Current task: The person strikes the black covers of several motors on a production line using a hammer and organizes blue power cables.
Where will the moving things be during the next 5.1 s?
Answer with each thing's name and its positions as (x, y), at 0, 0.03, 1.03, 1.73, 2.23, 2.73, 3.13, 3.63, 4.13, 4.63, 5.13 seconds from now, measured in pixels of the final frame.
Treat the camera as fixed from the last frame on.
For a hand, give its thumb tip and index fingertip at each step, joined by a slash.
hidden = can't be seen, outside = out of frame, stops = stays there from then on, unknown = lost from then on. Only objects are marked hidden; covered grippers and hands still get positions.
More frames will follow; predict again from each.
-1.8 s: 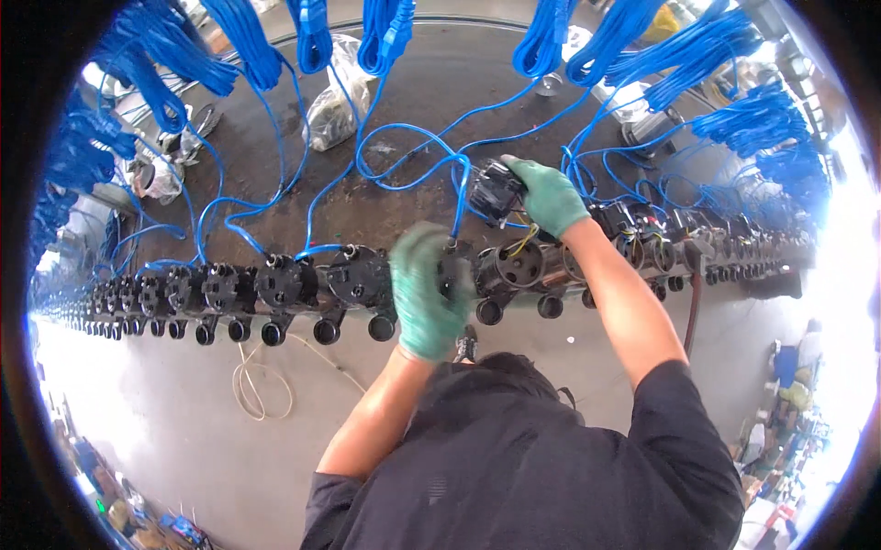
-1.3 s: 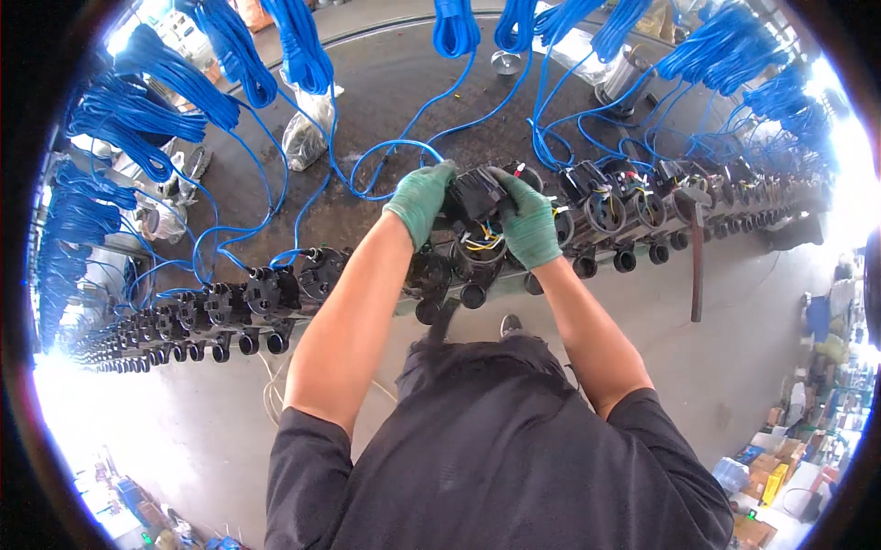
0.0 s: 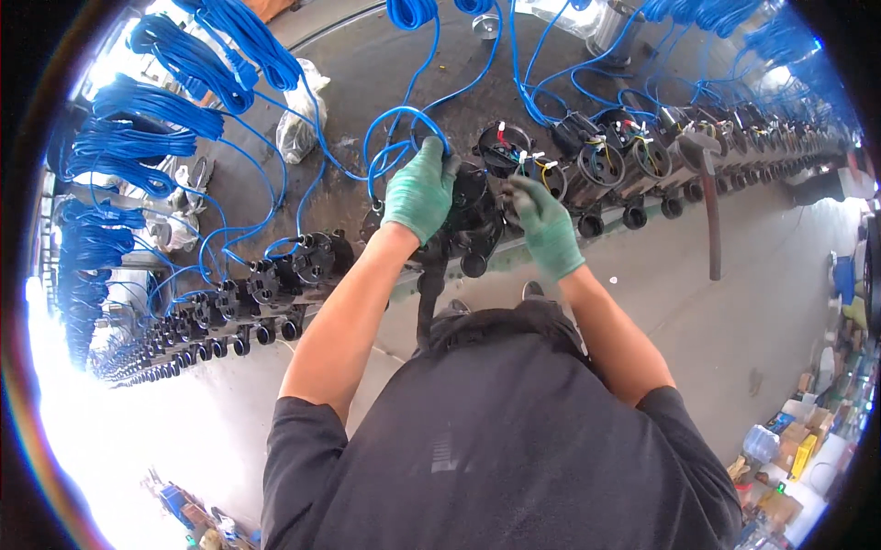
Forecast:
steel hammer with dark red handle: (709, 190) (709, 190) (709, 190) (710, 182) (689, 193) (561, 232) (542, 173) (537, 178) (482, 178) (539, 150) (544, 187)
left hand: (450, 162)/(442, 158) (453, 163)/(445, 158) (480, 168)/(466, 178) (473, 168)/(461, 182) (474, 168)/(462, 179) (478, 169)/(461, 180) (476, 173)/(460, 179) (497, 198)/(458, 168) (499, 205)/(459, 171) (500, 208)/(459, 174) (499, 212)/(458, 177)
right hand: (512, 199)/(510, 179) (507, 197)/(507, 176) (475, 206)/(469, 187) (707, 174)/(721, 163) (677, 217)/(672, 207) (562, 258)/(562, 250) (561, 209)/(572, 190) (553, 208)/(566, 186) (506, 202)/(523, 180) (538, 192)/(558, 176) (554, 214)/(568, 194)

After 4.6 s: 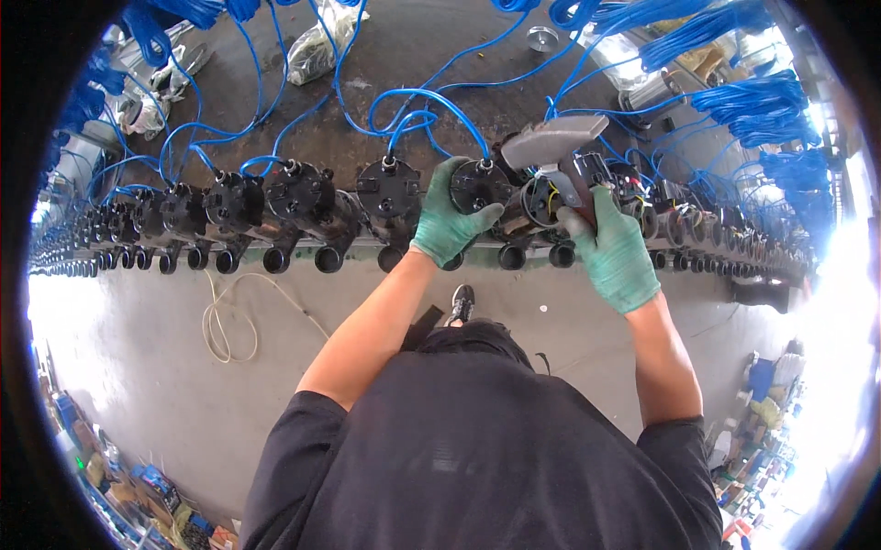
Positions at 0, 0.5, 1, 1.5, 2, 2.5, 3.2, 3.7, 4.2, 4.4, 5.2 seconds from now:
steel hammer with dark red handle: (570, 179) (553, 211) (690, 251) (713, 244) (715, 253) (718, 264) stops
black motor cover with blue cable: (479, 187) (477, 190) (462, 190) (449, 192) (458, 194) (471, 194) (492, 194) stops
left hand: (500, 214)/(470, 166) (495, 217)/(467, 168) (472, 210)/(441, 161) (452, 206)/(418, 167) (454, 213)/(415, 171) (577, 233)/(581, 207) (576, 175)/(599, 140) (507, 188)/(558, 133) (210, 195)/(266, 37) (224, 291)/(233, 170) (431, 283)/(443, 231)
right hand: (553, 216)/(573, 208) (553, 240)/(569, 225) (673, 268)/(684, 268) (703, 252)/(712, 255) (722, 274)/(732, 254) (746, 306)/(758, 283) (659, 223)/(662, 214) (656, 229)/(658, 221) (737, 280)/(739, 266) (769, 304)/(773, 283) (581, 128)/(586, 121)

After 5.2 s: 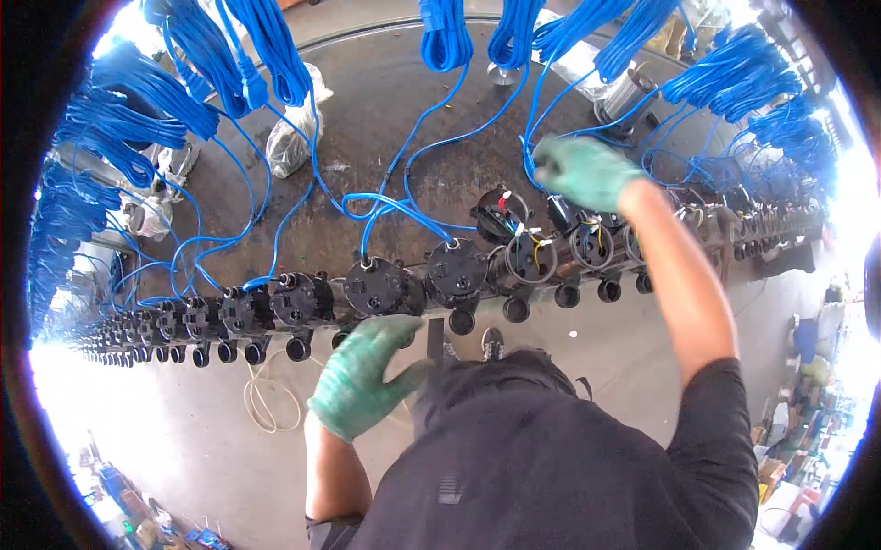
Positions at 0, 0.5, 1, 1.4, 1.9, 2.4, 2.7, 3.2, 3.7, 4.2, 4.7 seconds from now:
black motor cover with blue cable: (500, 216) (514, 202) (506, 219) (499, 227) (512, 240) (523, 250) (520, 249) (516, 249) (515, 252) (510, 253) (515, 246)
left hand: (422, 366)/(420, 320) (490, 247)/(492, 233) (491, 175)/(501, 187) (497, 184)/(490, 194) (520, 218)/(515, 209) (520, 221)/(514, 212) (527, 223)/(512, 215) (519, 229)/(507, 223) (525, 222)/(511, 227) (524, 222)/(507, 225) (531, 222)/(515, 225)
right hand: (539, 172)/(545, 159) (531, 198)/(525, 171) (536, 225)/(526, 198) (516, 265)/(524, 233) (519, 269)/(513, 238) (553, 248)/(544, 229) (536, 251)/(528, 227) (534, 253)/(523, 230) (532, 257)/(520, 236) (691, 209)/(691, 199) (711, 246)/(717, 241)

